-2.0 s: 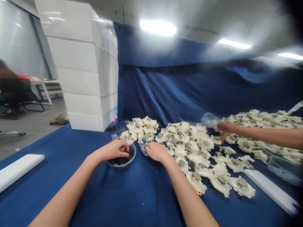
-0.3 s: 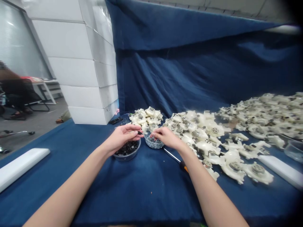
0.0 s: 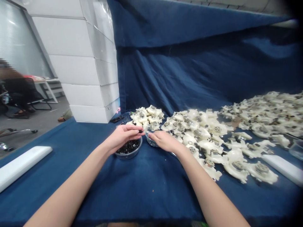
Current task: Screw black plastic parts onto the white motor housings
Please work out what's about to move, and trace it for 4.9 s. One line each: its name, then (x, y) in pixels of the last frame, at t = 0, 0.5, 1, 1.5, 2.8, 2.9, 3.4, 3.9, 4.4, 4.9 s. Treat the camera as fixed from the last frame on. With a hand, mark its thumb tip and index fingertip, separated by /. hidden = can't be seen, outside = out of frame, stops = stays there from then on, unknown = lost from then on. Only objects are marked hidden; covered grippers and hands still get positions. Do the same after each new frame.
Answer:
small silver screw: hidden hidden hidden (150, 128) (144, 132) (143, 132) hidden hidden hidden hidden
left hand: (140, 131)/(143, 129) (140, 131)/(141, 129) (141, 131)/(142, 129) (141, 133)/(142, 129) (142, 137)/(143, 129) (142, 135)/(143, 129) (141, 134)/(141, 128) (142, 134)/(141, 129) (143, 135)/(141, 129) (144, 136)/(143, 131)
right hand: (148, 134)/(153, 144) (147, 140)/(153, 143) (152, 138)/(152, 137) (152, 128)/(149, 129) (142, 135)/(143, 133) (143, 134)/(143, 133) (142, 134)/(143, 131) (143, 132)/(143, 130) (143, 131)/(143, 132) (146, 130)/(145, 139)

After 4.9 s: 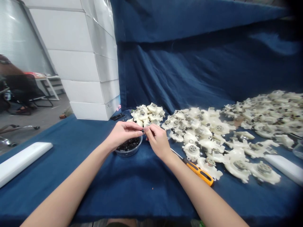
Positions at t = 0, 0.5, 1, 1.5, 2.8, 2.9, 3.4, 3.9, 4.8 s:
left hand: (144, 134)/(143, 128) (141, 128)/(140, 125) (142, 130)/(141, 125) (143, 132)/(142, 127) (143, 131)/(142, 128) (143, 132)/(142, 127) (144, 136)/(143, 127) (142, 129)/(142, 125) (142, 126)/(141, 129)
right hand: (146, 128)/(144, 136) (144, 130)/(144, 127) (144, 130)/(143, 128) (144, 131)/(144, 135) (144, 131)/(145, 136) (144, 131)/(145, 136) (145, 129)/(145, 138) (145, 130)/(144, 127) (143, 133)/(145, 133)

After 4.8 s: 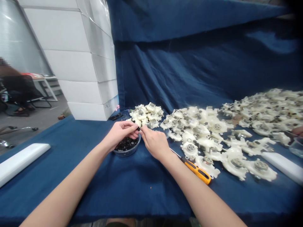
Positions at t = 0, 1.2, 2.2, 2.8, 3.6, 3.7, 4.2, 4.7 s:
left hand: (139, 126)/(139, 129) (140, 130)/(138, 125) (140, 128)/(141, 125) (134, 130)/(141, 128) (137, 131)/(136, 130) (138, 131)/(136, 133) (139, 131)/(135, 137) (137, 130)/(140, 131)
right hand: (141, 132)/(143, 133) (143, 130)/(143, 133) (143, 126)/(145, 137) (143, 131)/(148, 140) (141, 132)/(141, 129) (142, 132)/(141, 130) (141, 133)/(141, 135) (141, 129)/(146, 140)

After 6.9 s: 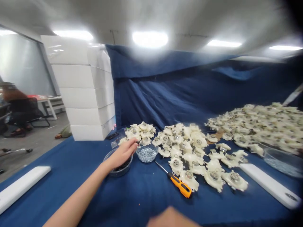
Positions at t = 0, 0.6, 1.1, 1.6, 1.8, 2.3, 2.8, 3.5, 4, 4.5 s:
small black plastic part: hidden (152, 141) (154, 145) (155, 143) (157, 145) (154, 148) (155, 148) (156, 148) (154, 149) (157, 148)
white motor housing: (124, 142) (126, 145) (128, 146) (143, 140) (149, 150) (147, 151) (149, 152) (147, 151) (147, 153) (149, 150)
left hand: (137, 143)/(136, 148) (138, 139)/(138, 138) (131, 144)/(126, 143) (142, 139)/(138, 136) (152, 152)/(147, 142) (153, 158)/(146, 143) (143, 145)/(149, 143) (145, 146)/(153, 150) (153, 159)/(145, 142) (151, 157)/(144, 139)

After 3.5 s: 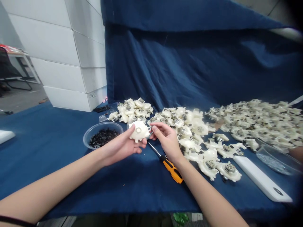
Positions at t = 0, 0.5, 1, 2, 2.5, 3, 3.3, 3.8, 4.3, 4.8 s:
small black plastic part: (151, 129) (149, 130) (153, 129) (149, 130) (147, 131) (148, 130) (147, 129) (147, 132) (144, 135) (142, 141)
white motor housing: (139, 131) (138, 134) (142, 131) (136, 136) (137, 136) (140, 137) (142, 138) (141, 141) (138, 146) (137, 152)
left hand: (137, 125)/(147, 130) (145, 142)/(138, 120) (144, 139)/(137, 117) (137, 127)/(142, 126) (137, 128)/(143, 127) (138, 127)/(142, 126) (141, 130)/(142, 130) (143, 137)/(144, 129) (143, 134)/(142, 137) (143, 139)/(143, 142)
right hand: (153, 127)/(150, 125) (149, 131)/(148, 128) (154, 128)/(153, 124) (149, 132)/(149, 127) (147, 135)/(148, 129) (149, 132)/(148, 129) (149, 133)/(148, 130) (149, 135)/(146, 129) (146, 139)/(142, 134) (144, 144)/(138, 138)

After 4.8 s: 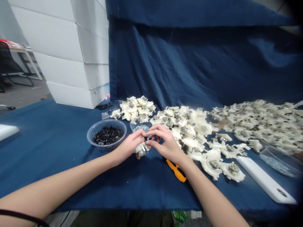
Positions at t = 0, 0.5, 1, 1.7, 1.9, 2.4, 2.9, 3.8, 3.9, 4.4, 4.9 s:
white motor housing: (142, 149) (142, 153) (141, 152) (142, 152) (141, 151) (142, 151) (144, 152) stops
orange and black screwdriver: (169, 162) (170, 164) (170, 180) (172, 183) (172, 183) (172, 184) (173, 181) (176, 182) (176, 183) (171, 179) (170, 177)
left hand: (148, 136)/(147, 139) (150, 143)/(149, 144) (147, 144)/(146, 142) (149, 143)/(148, 143) (148, 143)/(148, 143) (148, 143)/(147, 143) (149, 144)/(147, 144) (150, 145)/(150, 145) (150, 145)/(150, 145) (149, 142)/(148, 142) (148, 142)/(147, 142)
right hand: (148, 141)/(143, 135) (176, 170)/(179, 166) (177, 188)/(174, 176) (174, 192)/(174, 176) (174, 192)/(174, 176) (174, 193)/(173, 176) (173, 191)/(176, 177) (178, 192)/(182, 184) (177, 193)/(181, 186) (173, 191)/(177, 178) (176, 188)/(176, 173)

